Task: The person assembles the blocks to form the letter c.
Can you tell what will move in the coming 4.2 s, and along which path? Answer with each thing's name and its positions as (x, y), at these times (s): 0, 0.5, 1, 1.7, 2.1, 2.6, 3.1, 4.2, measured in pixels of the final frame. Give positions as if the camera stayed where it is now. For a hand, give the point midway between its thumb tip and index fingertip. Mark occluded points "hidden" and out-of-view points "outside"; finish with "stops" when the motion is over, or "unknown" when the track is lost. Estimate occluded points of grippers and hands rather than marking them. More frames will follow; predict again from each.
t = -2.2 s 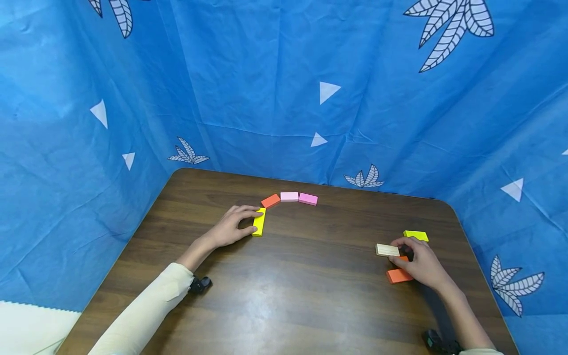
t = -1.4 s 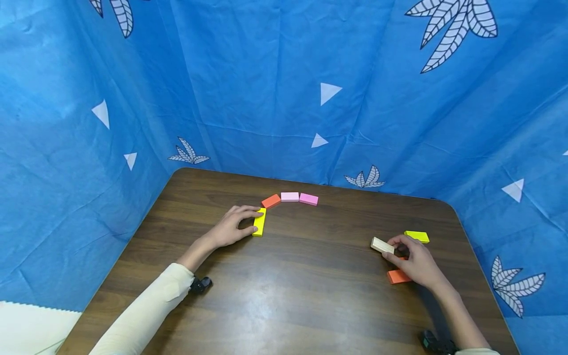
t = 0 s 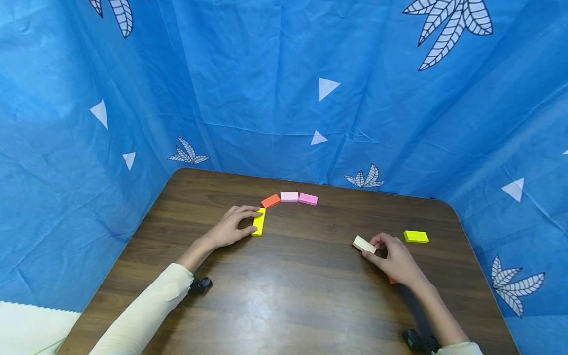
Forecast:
cream rectangular block: (365, 246) (358, 243) (349, 243) (335, 245) (325, 246) (313, 246) (303, 245) (276, 246)
right hand: (369, 252) (361, 249) (353, 250) (339, 252) (328, 253) (316, 253) (305, 252) (277, 252)

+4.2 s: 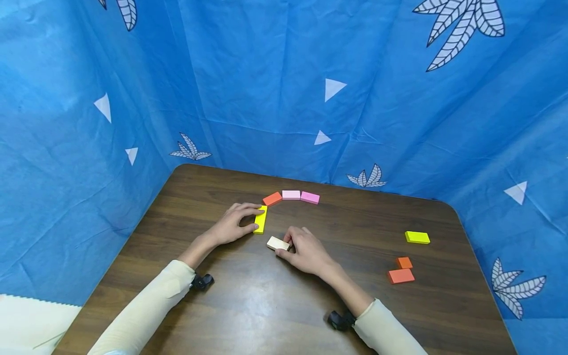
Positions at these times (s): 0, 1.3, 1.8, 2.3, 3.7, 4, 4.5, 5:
cream rectangular block: (279, 245) (266, 243) stops
right hand: (280, 251) (264, 248) (262, 246) (274, 245) (392, 276) (400, 280) (405, 282) (399, 280)

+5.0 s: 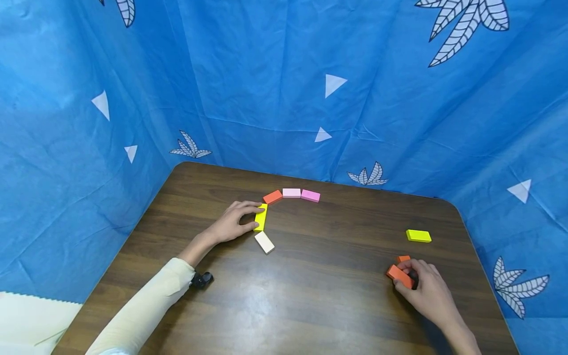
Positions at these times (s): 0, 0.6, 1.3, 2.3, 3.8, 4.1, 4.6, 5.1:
salmon rectangular block: (399, 277) (382, 269) (362, 264) (325, 263) (285, 257) stops
right hand: (401, 279) (382, 270) (361, 267) (322, 266) (282, 261) (279, 260) (277, 259) (289, 254)

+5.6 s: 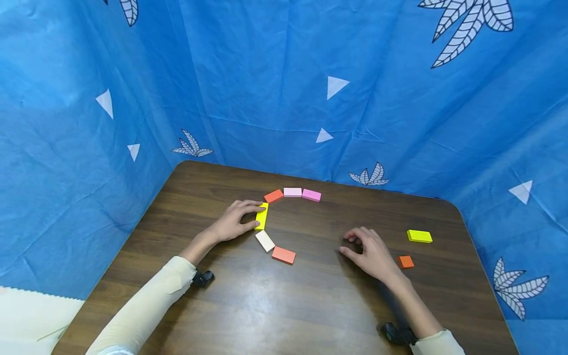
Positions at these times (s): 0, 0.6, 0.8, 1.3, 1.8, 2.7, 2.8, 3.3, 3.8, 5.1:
yellow rectangular block: (420, 237) (420, 237) (419, 235) (420, 236) (419, 236) (402, 233) (401, 233) (388, 235) (379, 237) (348, 250)
right hand: (343, 246) (402, 240) (418, 238) (423, 240) (423, 239) (404, 235) (402, 236) (390, 238) (382, 240) (349, 254)

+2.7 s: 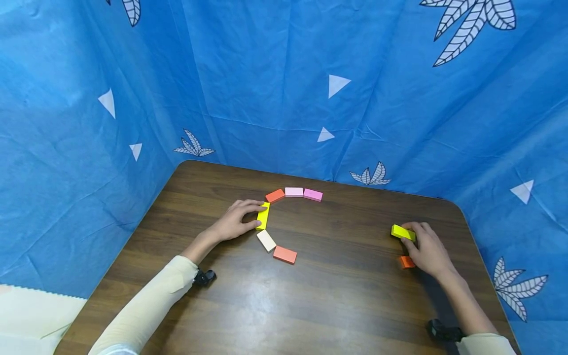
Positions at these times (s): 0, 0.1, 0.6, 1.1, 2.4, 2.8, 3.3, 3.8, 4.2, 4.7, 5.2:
yellow rectangular block: (404, 233) (402, 233) (389, 235) (380, 237) (350, 250) (339, 252) (327, 255) (315, 257) (310, 258) stops
right hand: (406, 235) (404, 235) (392, 238) (383, 239) (350, 253) (338, 256) (326, 259) (314, 262) (309, 263) (307, 263) (312, 262)

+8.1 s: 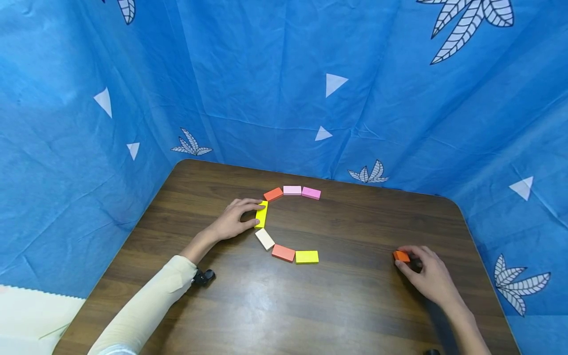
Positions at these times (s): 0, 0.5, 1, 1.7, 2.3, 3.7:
small orange square block: (401, 256) (391, 256) (381, 255) (367, 253) (350, 251) (326, 253)
right hand: (399, 259) (390, 259) (380, 259) (364, 256) (347, 255) (321, 256)

